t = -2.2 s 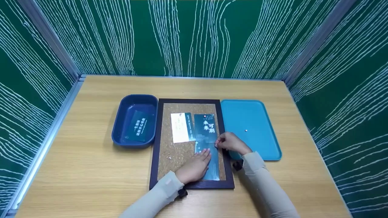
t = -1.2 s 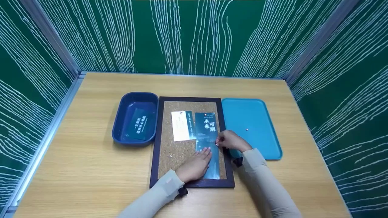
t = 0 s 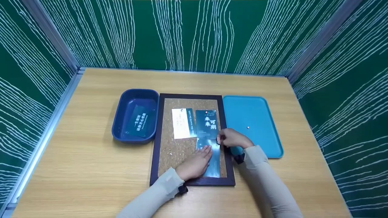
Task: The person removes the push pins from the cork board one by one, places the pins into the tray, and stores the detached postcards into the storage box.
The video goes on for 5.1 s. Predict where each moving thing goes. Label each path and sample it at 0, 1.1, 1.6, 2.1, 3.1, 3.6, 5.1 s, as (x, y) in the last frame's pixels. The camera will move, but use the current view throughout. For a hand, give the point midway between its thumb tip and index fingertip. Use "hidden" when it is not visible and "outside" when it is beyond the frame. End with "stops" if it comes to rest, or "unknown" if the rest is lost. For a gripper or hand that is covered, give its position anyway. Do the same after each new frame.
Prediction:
small metal push pin: (218, 143) (218, 139) (221, 135) (225, 130) (239, 120) (244, 118) (251, 118)
right hand: (228, 142) (227, 138) (228, 133) (233, 128) (246, 119) (252, 118) (260, 116)

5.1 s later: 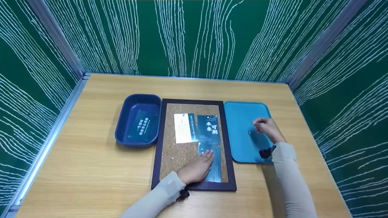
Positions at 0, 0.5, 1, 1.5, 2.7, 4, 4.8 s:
small metal push pin: (252, 124) (253, 124) (253, 125) (256, 133) stops
right hand: (261, 122) (261, 121) (261, 122) (262, 122) (241, 134) (231, 144) (233, 144)

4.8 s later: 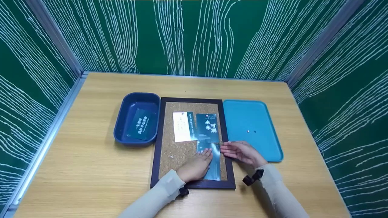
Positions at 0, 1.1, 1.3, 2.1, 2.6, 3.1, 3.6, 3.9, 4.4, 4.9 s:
right hand: (232, 142) (230, 144) (229, 145) (226, 149) stops

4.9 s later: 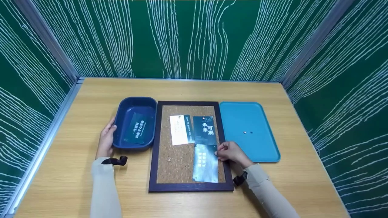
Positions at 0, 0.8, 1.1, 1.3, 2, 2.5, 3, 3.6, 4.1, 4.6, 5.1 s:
teal postcard with two lines of white text: (206, 163) (204, 155) (199, 144) (194, 138) (167, 121) (148, 119) (139, 123) (138, 125) (137, 126) (136, 129) (136, 129)
right hand: (224, 151) (222, 142) (219, 132) (214, 127) (189, 110) (172, 108) (162, 111) (160, 114) (159, 114) (159, 117) (160, 118)

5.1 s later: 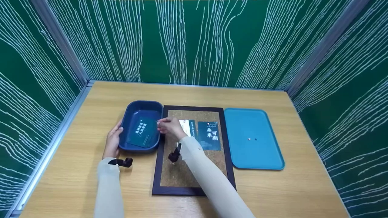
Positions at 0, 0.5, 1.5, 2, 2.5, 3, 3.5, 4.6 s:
left hand: (130, 123) (129, 121) (181, 113) (208, 126) (218, 132) (219, 134) stops
right hand: (165, 122) (173, 121) (207, 118) (220, 118) (223, 118) (221, 119) (219, 121) (216, 123)

